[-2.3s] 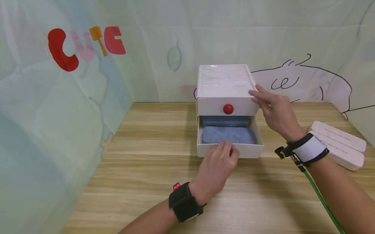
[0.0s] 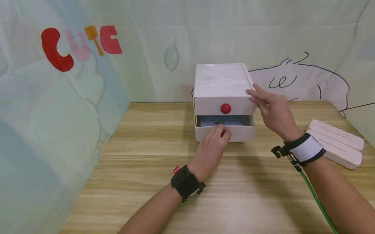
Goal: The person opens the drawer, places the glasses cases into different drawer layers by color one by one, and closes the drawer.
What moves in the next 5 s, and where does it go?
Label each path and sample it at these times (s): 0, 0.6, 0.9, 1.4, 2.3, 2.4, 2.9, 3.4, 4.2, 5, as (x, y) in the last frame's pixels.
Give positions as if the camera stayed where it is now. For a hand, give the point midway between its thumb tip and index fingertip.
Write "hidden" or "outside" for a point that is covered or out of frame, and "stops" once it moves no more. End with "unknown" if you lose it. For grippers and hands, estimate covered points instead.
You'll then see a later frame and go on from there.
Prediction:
white drawer with red knob: (227, 132) (226, 130) (226, 129) (226, 128) (226, 125) (226, 125) (226, 123) stops
left hand: (218, 136) (218, 133) (218, 132) (218, 131) (217, 129) (217, 128) (217, 128) (215, 128) (212, 135) (215, 138)

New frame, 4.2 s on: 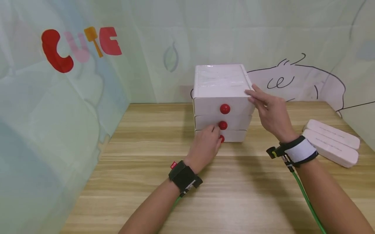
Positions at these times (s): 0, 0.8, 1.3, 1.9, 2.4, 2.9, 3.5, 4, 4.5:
white drawer with red knob: (223, 136) (222, 136) (222, 136) (222, 136) (222, 140) (222, 143) (222, 147) stops
left hand: (212, 135) (214, 139) (213, 138) (214, 139) (214, 142) (213, 146) (212, 153) (213, 152) (216, 154)

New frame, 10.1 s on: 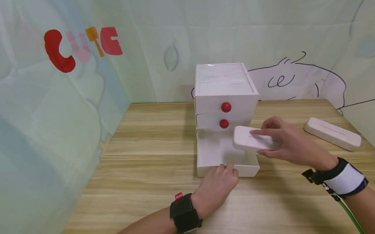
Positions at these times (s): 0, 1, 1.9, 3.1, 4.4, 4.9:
white glasses case: (257, 140) (224, 143) (223, 146) (223, 137) stops
right hand: (248, 144) (214, 147) (212, 150) (213, 141) (289, 122) (307, 121)

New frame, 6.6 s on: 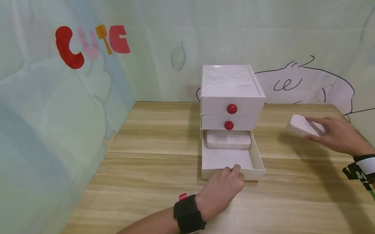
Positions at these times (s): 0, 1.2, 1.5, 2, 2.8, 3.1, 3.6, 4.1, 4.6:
white glasses case: (312, 131) (257, 139) (246, 142) (233, 148) (230, 157) stops
left hand: (225, 178) (225, 178) (226, 178) (226, 178) (227, 177) (226, 177) (226, 177) (225, 177) (223, 170)
right hand: (297, 128) (242, 140) (232, 143) (218, 149) (214, 154) (215, 154) (229, 124) (247, 97) (248, 96)

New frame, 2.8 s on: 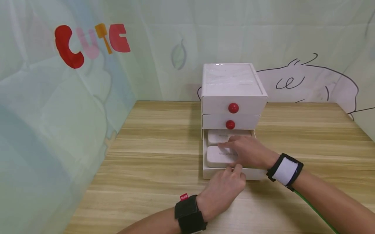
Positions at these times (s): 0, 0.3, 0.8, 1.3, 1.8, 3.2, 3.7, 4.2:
white drawer with red knob: (233, 165) (233, 165) (233, 165) (234, 165) (232, 161) (231, 147) (229, 140) (229, 136)
left hand: (229, 177) (228, 177) (227, 177) (227, 177) (224, 170) (223, 153) (221, 144) (220, 143)
right hand: (215, 154) (217, 154) (231, 123) (249, 96) stops

